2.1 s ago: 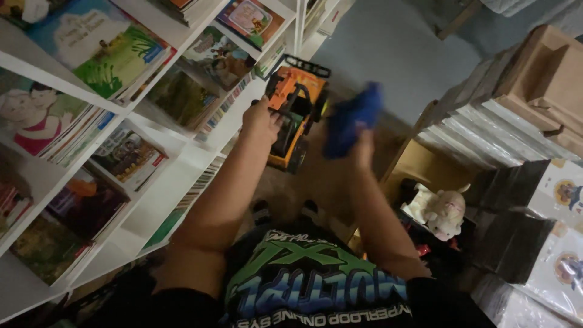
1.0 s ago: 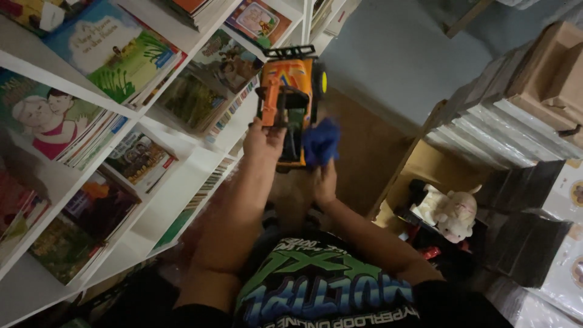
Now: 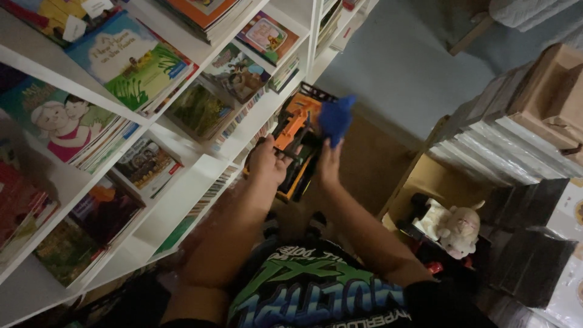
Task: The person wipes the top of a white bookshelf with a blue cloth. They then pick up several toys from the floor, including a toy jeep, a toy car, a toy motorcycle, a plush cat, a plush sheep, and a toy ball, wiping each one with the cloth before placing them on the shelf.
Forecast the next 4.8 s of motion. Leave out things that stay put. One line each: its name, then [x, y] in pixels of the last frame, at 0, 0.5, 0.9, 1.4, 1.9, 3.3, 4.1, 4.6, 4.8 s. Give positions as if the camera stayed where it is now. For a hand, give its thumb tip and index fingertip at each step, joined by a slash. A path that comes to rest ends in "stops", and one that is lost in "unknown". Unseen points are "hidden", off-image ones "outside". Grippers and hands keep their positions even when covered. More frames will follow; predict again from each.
orange toy jeep: [293, 141] [309, 137] [286, 150] [287, 156] [292, 168] [310, 207] [290, 193] [303, 179] [322, 142]
blue cloth: [335, 118] [353, 147] [382, 130] [319, 113] [352, 144] [270, 159] [327, 111] [379, 152] [406, 135]
left hand: [268, 124]/[278, 136] [266, 121]/[273, 133] [249, 128]/[255, 134] [271, 135]/[271, 138] [267, 150]/[258, 161] [336, 193]/[307, 189] [306, 179]/[273, 183] [286, 134]/[268, 147] [289, 99]/[280, 115]
right hand: [328, 136]/[339, 130] [366, 117]/[368, 118] [357, 129]/[363, 111] [319, 125]/[324, 112] [338, 120]/[336, 119] [261, 152]/[252, 149] [346, 123]/[334, 117] [408, 147]/[392, 141] [430, 148]/[409, 136]

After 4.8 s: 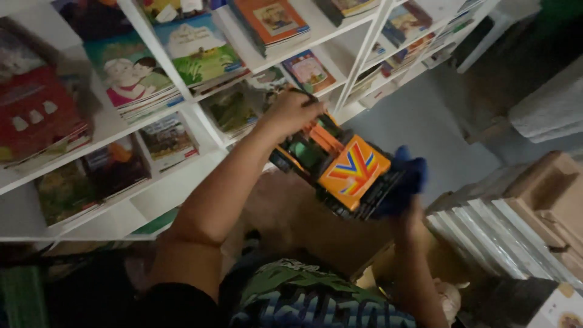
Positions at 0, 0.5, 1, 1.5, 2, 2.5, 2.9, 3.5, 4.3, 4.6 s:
orange toy jeep: [335, 159] [371, 130] [437, 17] outside outside outside outside outside outside outside
blue cloth: [404, 180] [334, 176] [519, 138] outside outside outside outside outside outside outside
left hand: [327, 107]/[314, 119] [375, 44]/[348, 63] outside outside outside outside outside outside outside outside
right hand: [422, 197]/[406, 182] [408, 177]/[396, 168] [490, 122]/[472, 108] outside outside outside outside outside outside outside

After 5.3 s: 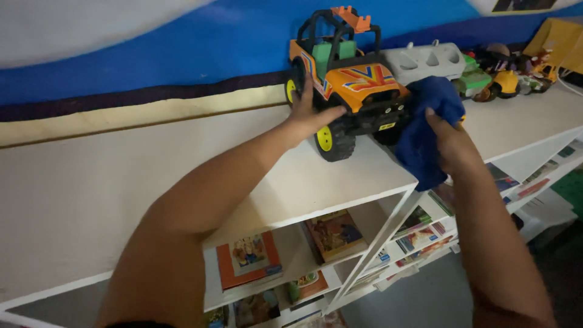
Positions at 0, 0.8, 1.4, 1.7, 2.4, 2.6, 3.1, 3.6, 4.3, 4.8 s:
orange toy jeep: [349, 87] [355, 91] [350, 90] [351, 84] [373, 96] [373, 96] hidden hidden hidden hidden
blue cloth: [428, 128] [427, 128] [419, 123] [426, 119] [429, 267] [399, 306] outside outside outside outside
left hand: [341, 112]/[306, 72] [348, 106]/[317, 74] [350, 107]/[317, 74] [349, 100]/[315, 70] [371, 321]/[380, 252] [351, 326]/[363, 276] outside/[356, 325] outside outside outside
right hand: [434, 113]/[431, 116] [428, 120]/[426, 118] [421, 116]/[416, 113] [428, 110]/[426, 109] [467, 273]/[446, 259] outside/[420, 314] outside outside outside outside

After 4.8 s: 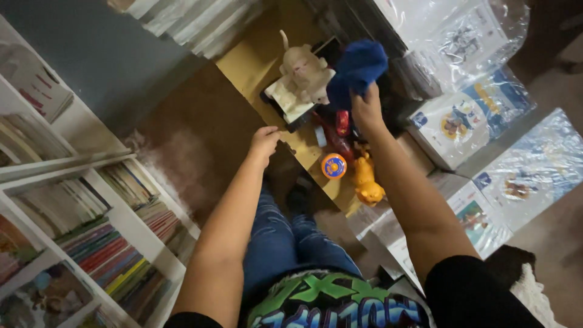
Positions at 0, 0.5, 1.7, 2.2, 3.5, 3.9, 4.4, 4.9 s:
blue cloth: [357, 71] [328, 53] [285, 24] outside [302, 76] [309, 104] [329, 101] [334, 109]
white toy jeep: [293, 97] [293, 97] [300, 82] [309, 67] [316, 82] [325, 111] [344, 120] [344, 144]
white plush sheep: [306, 71] [294, 69] [259, 47] [281, 53] stops
left hand: [281, 134]/[276, 130] [290, 102]/[283, 108] [280, 107]/[275, 119] [269, 107]/[255, 112] [256, 88]/[267, 112] [272, 118]/[279, 126] [277, 136]/[252, 145] [285, 140]/[291, 148]
right hand: [352, 90]/[351, 84] [318, 94]/[332, 57] [298, 51]/[298, 18] [353, 9]/outside [289, 84]/[297, 82] [297, 115]/[305, 110] [318, 110]/[328, 107] [306, 128]/[325, 117]

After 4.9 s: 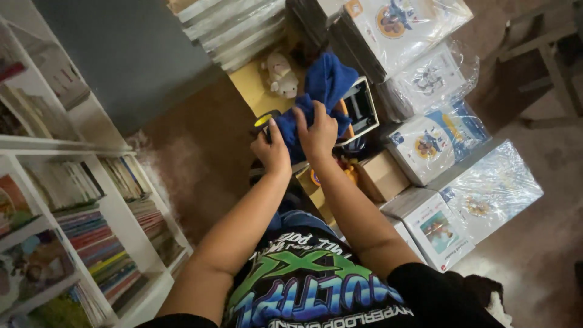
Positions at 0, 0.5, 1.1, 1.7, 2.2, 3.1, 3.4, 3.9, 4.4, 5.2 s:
blue cloth: [319, 100] [313, 113] [348, 94] [313, 137] [306, 127] [301, 126] [303, 134] [334, 125] [304, 133] [276, 128]
white toy jeep: [323, 123] [319, 133] [285, 142] [272, 158] [253, 172] [264, 163] [266, 165] [264, 155] [237, 175] [190, 184]
left hand: [275, 119]/[278, 130] [278, 120]/[280, 125] [249, 125]/[253, 133] [234, 137]/[242, 144] [229, 145]/[233, 156] [245, 156]/[244, 163] [249, 160]/[244, 167] [213, 159]/[212, 162] [171, 175]/[188, 172] [122, 200]/[143, 198]
right hand: [294, 113]/[311, 106] [301, 115]/[312, 112] [384, 76]/[383, 80] [298, 139]/[298, 127] [324, 114]/[331, 97] [284, 126]/[286, 100] [289, 118]/[304, 107] [332, 105]/[329, 107] [297, 110]/[297, 117] [281, 112]/[284, 110]

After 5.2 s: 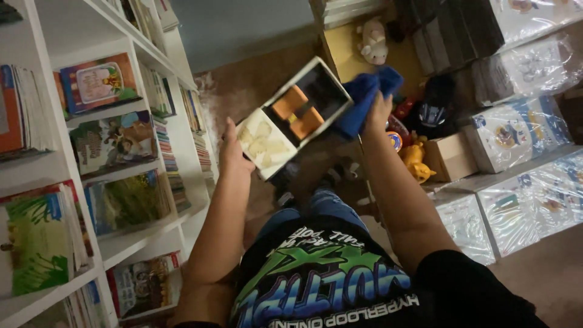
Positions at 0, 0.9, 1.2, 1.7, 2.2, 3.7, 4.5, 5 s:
blue cloth: [366, 98] [288, 163] [291, 148] [276, 152] [209, 122] hidden hidden hidden
white toy jeep: [291, 118] [254, 123] [220, 119] [211, 133] [170, 159] outside hidden hidden
left hand: [226, 116]/[234, 125] [204, 137]/[222, 140] [172, 153]/[195, 139] [158, 182]/[183, 162] [105, 233]/[157, 207] unknown
right hand: [378, 84]/[380, 83] [277, 163]/[281, 164] [305, 135]/[310, 137] [271, 153]/[274, 137] [193, 140]/[204, 128] unknown

